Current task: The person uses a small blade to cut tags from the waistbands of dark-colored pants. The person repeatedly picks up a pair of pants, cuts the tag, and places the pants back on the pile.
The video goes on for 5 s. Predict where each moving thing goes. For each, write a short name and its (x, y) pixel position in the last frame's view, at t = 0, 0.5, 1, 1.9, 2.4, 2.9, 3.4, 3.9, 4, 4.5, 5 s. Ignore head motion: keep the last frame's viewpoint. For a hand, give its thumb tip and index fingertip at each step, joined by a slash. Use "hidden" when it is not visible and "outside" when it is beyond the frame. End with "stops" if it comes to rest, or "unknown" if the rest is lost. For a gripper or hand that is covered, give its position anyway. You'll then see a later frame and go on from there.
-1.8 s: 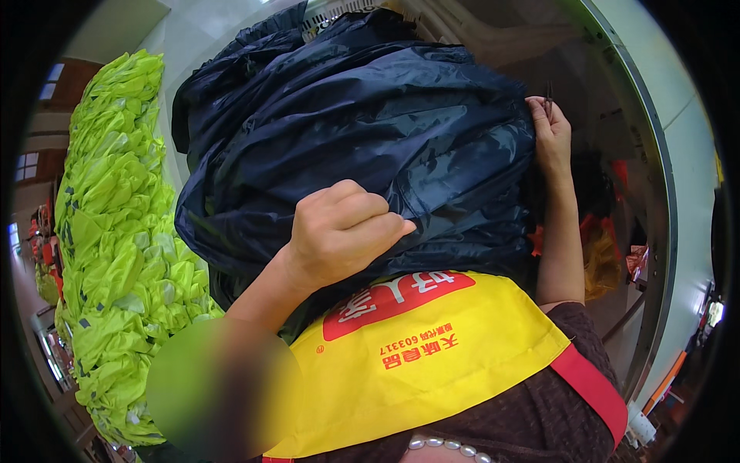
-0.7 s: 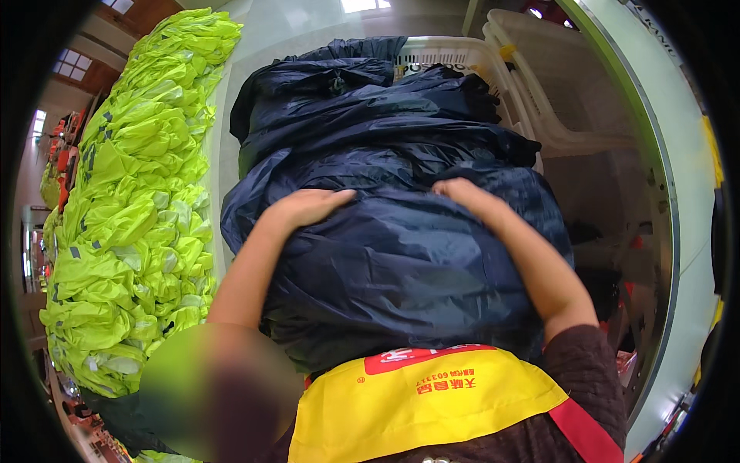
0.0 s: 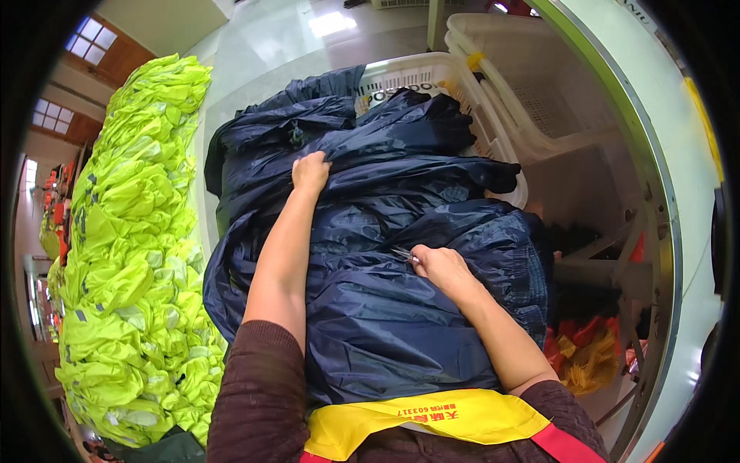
small metal thread snips: (407, 256) (456, 211) (501, 181) (423, 316) (472, 287) (537, 241) (564, 258) (445, 348) (388, 374) (477, 302) (509, 248)
navy elastic-waist pants with white tag: (370, 145) (387, 195) (401, 260) (353, 285) (323, 266) (398, 268) (398, 280) (387, 287) (383, 267) (385, 307) (385, 289)
left hand: (330, 164)/(320, 162) (366, 262)/(365, 250) (323, 380)/(347, 376) (242, 298)/(251, 273) (244, 208)/(265, 187) (369, 254)/(348, 233) (353, 316)/(369, 295) (351, 251)/(372, 235) (337, 228)/(361, 215) (403, 321)/(408, 302) (420, 371)/(428, 342)
right hand: (414, 260)/(418, 259) (444, 212)/(435, 212) (470, 181)/(466, 179) (397, 325)/(391, 307) (538, 326)/(547, 301) (498, 256)/(481, 252) (532, 273)/(527, 253) (435, 360)/(450, 336) (408, 366)/(406, 349) (493, 302)/(497, 281) (481, 263)/(490, 252)

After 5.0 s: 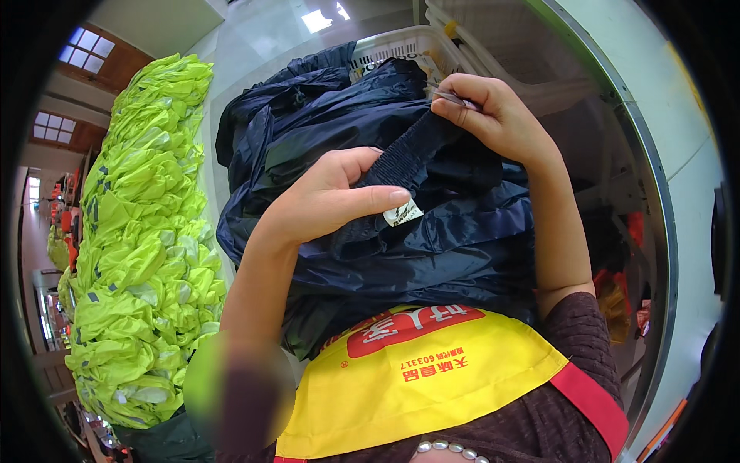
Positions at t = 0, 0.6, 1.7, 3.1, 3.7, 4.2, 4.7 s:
small metal thread snips: (456, 100) (391, 92) (425, 93) (425, 171) (418, 178) (418, 158) (423, 165)
navy elastic-waist pants with white tag: (370, 156) (353, 147) (310, 161) (317, 173) (321, 178) stops
left hand: (401, 199)/(407, 181) (417, 190)/(422, 189) (395, 173)/(388, 169) (398, 194)/(396, 186) (405, 203)/(407, 188) (410, 205)/(410, 194) (405, 206)/(405, 197)
right hand: (435, 108)/(445, 109) (399, 89)/(394, 73) (397, 128)/(375, 120) (438, 180)/(430, 175) (429, 185)/(423, 181) (431, 170)/(431, 174) (438, 170)/(431, 183)

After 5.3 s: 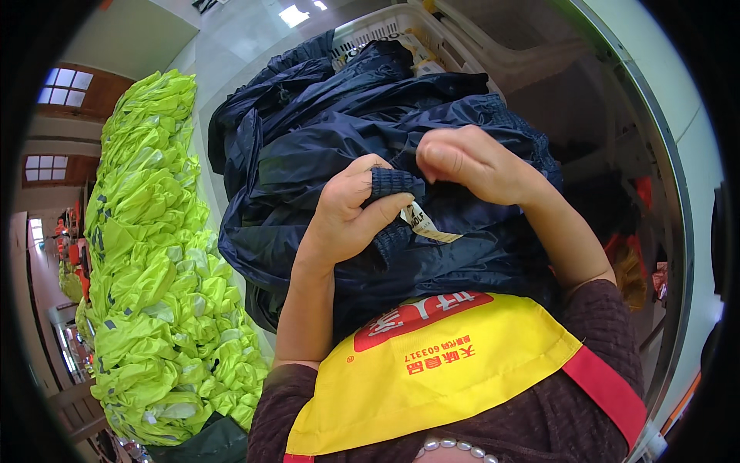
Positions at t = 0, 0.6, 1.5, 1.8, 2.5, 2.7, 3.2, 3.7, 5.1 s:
small metal thread snips: (413, 148) (439, 153) (414, 173) (411, 171) (434, 139) (454, 137) (470, 211) (422, 167) (447, 174)
navy elastic-waist pants with white tag: (318, 174) (314, 174) (316, 173) (317, 176) (338, 180) (327, 184) (298, 199) (310, 198) (331, 190)
left hand: (406, 202)/(410, 187) (409, 187)/(399, 183) (408, 195)/(411, 181) (414, 199)/(414, 187) (381, 203)/(370, 188) (364, 200)/(357, 190) (389, 209)/(381, 185) (416, 227)/(378, 131) (419, 226)/(390, 135)
right hand: (427, 153)/(423, 171) (400, 156)/(406, 147) (424, 183)/(430, 178) (424, 174)/(432, 176) (407, 172)/(404, 153) (430, 169)/(434, 156) (448, 224)/(441, 208) (435, 166)/(442, 176) (416, 192)/(415, 188)

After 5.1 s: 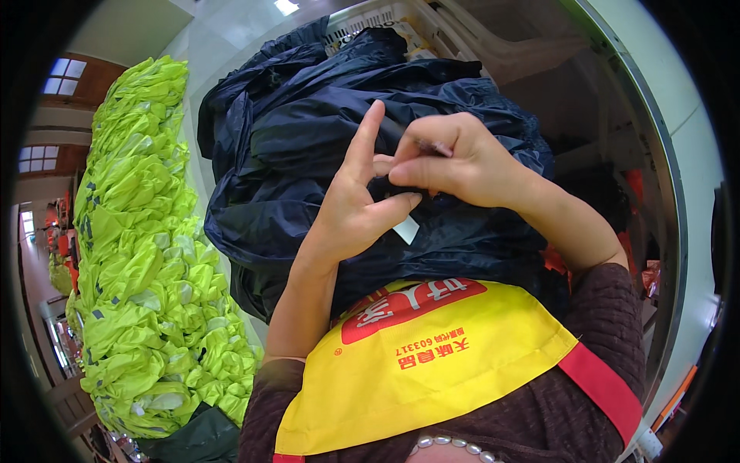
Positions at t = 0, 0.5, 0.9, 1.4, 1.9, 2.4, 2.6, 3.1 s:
small metal thread snips: (437, 147) (451, 153) (433, 183) (436, 138) (432, 120) (296, 262) (325, 262) (307, 156)
navy elastic-waist pants with white tag: (318, 162) (319, 161) (322, 158) (329, 160) (295, 156) (217, 209) (230, 211) (256, 197)
left hand: (407, 201)/(380, 109) (403, 211)/(379, 114) (404, 214)/(387, 116) (409, 216)/(390, 119) (321, 197)/(313, 165) (172, 197)/(172, 180) (249, 173)/(277, 168) (279, 165)/(311, 126)
right hand: (405, 164)/(405, 161) (464, 147)/(477, 167) (445, 186)/(463, 201) (443, 154)/(459, 179) (434, 118)/(442, 107) (293, 264)/(269, 246) (319, 285)/(308, 257) (294, 204)/(276, 177)

